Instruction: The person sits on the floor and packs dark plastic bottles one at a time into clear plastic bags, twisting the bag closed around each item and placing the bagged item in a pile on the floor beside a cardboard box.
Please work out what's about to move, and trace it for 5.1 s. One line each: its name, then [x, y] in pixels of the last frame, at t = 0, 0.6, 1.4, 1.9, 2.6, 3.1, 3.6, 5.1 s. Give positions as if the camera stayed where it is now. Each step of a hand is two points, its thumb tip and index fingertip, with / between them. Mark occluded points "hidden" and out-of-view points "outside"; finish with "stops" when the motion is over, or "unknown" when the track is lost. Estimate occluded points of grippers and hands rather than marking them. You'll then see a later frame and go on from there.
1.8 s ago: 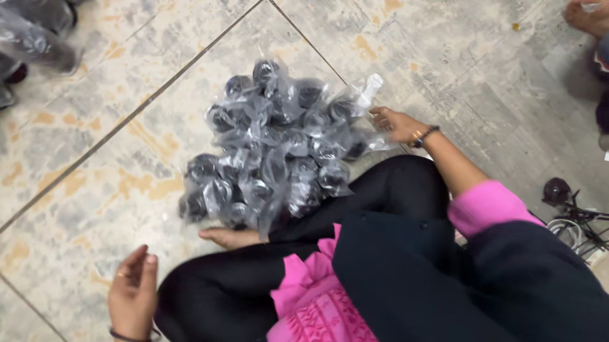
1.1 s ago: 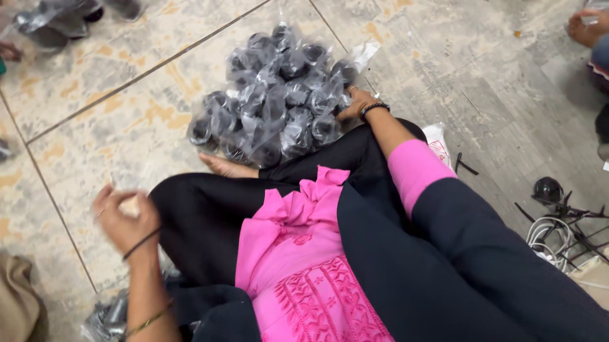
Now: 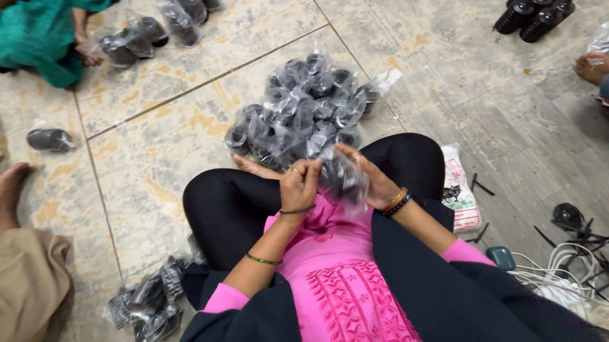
dark ribbed bottle in clear bag: [341, 175] [312, 207] [314, 178] [298, 177] [324, 222] [324, 208] [309, 194] [322, 197]
left hand: [317, 162]/[317, 165] [320, 189]/[315, 188] [296, 186]/[290, 184] [292, 198]/[279, 202] [324, 201]/[313, 203] [313, 186]/[304, 193] [308, 185]/[302, 189] [314, 183]/[319, 183]
right hand: [361, 161]/[338, 149] [316, 210]/[303, 184] [335, 174]/[342, 166] [337, 178]/[337, 173] [320, 187]/[318, 182] [316, 196]/[311, 185] [319, 197]/[320, 193] [319, 183]/[324, 178]

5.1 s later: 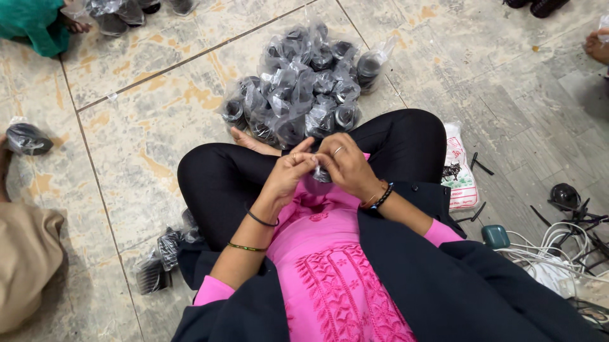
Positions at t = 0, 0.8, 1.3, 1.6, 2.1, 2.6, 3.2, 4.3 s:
dark ribbed bottle in clear bag: [322, 173] [318, 165] [321, 178] [312, 179] [239, 170] [77, 232] stops
dark ribbed bottle in clear bag: [346, 115] [346, 115] [346, 115] [346, 115] [346, 115] [343, 126] [337, 129] [324, 154]
left hand: [313, 162]/[319, 161] [312, 167]/[312, 168] [312, 172]/[309, 169] [302, 156]/[309, 160] [209, 177]/[208, 176] [207, 200]/[191, 192] [325, 135]/[314, 120] [311, 164]/[305, 165]
right hand: [319, 159]/[325, 154] [320, 174]/[324, 170] [322, 170]/[325, 167] [316, 167]/[313, 158] [315, 155]/[321, 155] [329, 124]/[344, 116] [340, 145]/[338, 119] [315, 170]/[318, 131]

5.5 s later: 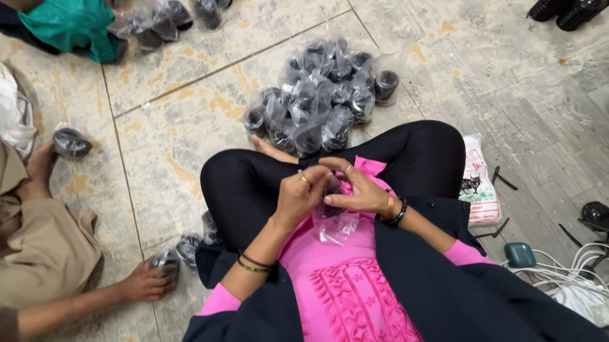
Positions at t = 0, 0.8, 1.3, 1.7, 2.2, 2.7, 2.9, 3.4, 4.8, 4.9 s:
dark ribbed bottle in clear bag: [330, 198] [332, 214] [331, 220] [322, 226] [325, 187] [327, 184] [324, 196] [323, 186] [324, 189] [312, 199]
left hand: [327, 175]/[326, 170] [317, 203]/[313, 204] [326, 203]/[299, 203] [327, 186]/[302, 196] [313, 191]/[300, 194] [305, 182]/[307, 177] [300, 179]/[306, 176] [303, 190]/[312, 186] [313, 177]/[309, 188] [300, 159]/[308, 170]
right hand: [329, 200]/[324, 163] [348, 199]/[343, 197] [358, 229]/[356, 217] [337, 225]/[323, 206] [333, 211]/[337, 203] [350, 198]/[353, 188] [348, 195]/[349, 184] [352, 183]/[351, 177] [354, 168]/[357, 166] [349, 182]/[347, 178]

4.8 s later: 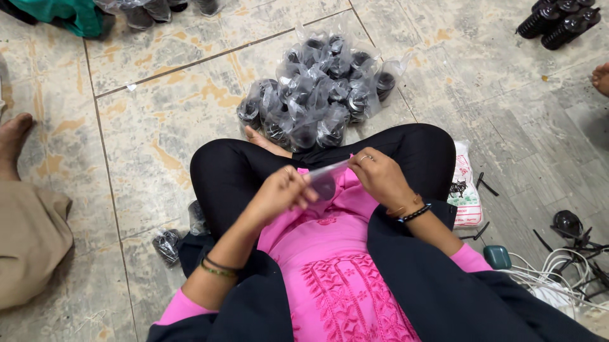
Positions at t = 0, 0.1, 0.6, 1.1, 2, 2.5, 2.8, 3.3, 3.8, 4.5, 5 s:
dark ribbed bottle in clear bag: [322, 185] [309, 194] [325, 186] [326, 193] [321, 189] [322, 191] [323, 168] [324, 187] [315, 180] [325, 191] [321, 174]
left hand: [309, 174]/[304, 184] [296, 154]/[303, 166] [329, 184]/[317, 186] [323, 181]/[314, 186] [323, 186]/[317, 192] [317, 178]/[310, 184] [312, 169]/[308, 174] [319, 176]/[314, 177] [313, 167]/[304, 170] [319, 167]/[324, 168] [318, 173]/[316, 169]
right hand: [350, 167]/[353, 164] [345, 180]/[343, 176] [330, 176]/[330, 173] [325, 193]/[319, 177] [326, 189]/[313, 167] [322, 178]/[323, 177] [326, 177]/[328, 174] [326, 174]/[324, 172] [321, 171]/[322, 165] [328, 163]/[331, 160] [324, 174]/[321, 170]

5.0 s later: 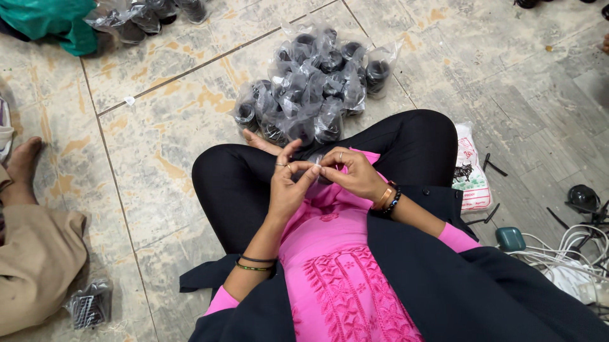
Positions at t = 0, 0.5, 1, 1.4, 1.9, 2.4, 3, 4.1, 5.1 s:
dark ribbed bottle in clear bag: [321, 171] [321, 185] [316, 188] [300, 161] [164, 217] [103, 225] [103, 225] hidden hidden
dark ribbed bottle in clear bag: [328, 125] [328, 125] [328, 125] [328, 125] [327, 125] [332, 128] [326, 164] [309, 167] [315, 175]
left hand: [317, 171]/[315, 167] [317, 175]/[314, 172] [305, 168]/[309, 167] [290, 170]/[287, 171] [152, 195]/[119, 191] [303, 155]/[299, 148] [306, 150]/[308, 147] [295, 176]/[287, 169] [305, 148]/[309, 162]
right hand: [323, 171]/[320, 168] [324, 174]/[323, 173] [317, 170]/[318, 165] [312, 170]/[319, 168] [317, 142]/[338, 131] [334, 138]/[335, 122] [323, 167]/[310, 138] [343, 168]/[349, 160] [327, 186]/[323, 182]

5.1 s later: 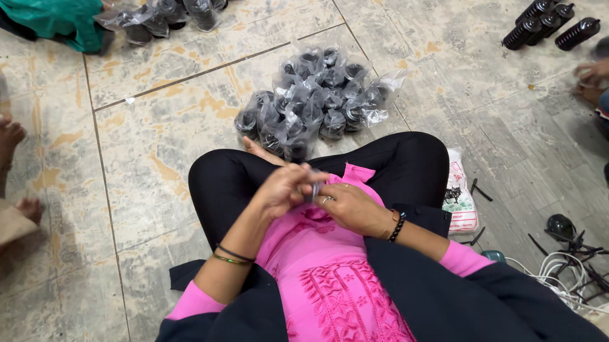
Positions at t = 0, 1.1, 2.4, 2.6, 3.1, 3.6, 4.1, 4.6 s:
dark ribbed bottle in clear bag: [315, 190] [320, 188] [320, 206] [326, 209] [315, 174] [315, 176] [315, 188] [318, 188]
left hand: [306, 163]/[309, 177] [319, 192]/[310, 197] [315, 189]/[308, 189] [318, 193]/[313, 195] [305, 181]/[298, 185] [290, 172]/[290, 181] [317, 204]/[313, 187] [321, 200]/[318, 194]
right hand: [326, 202]/[322, 198] [320, 200]/[316, 189] [323, 194]/[321, 192] [324, 192]/[325, 192] [317, 189]/[318, 178] [329, 178]/[335, 179] [328, 180]/[330, 180] [327, 181]/[328, 182]

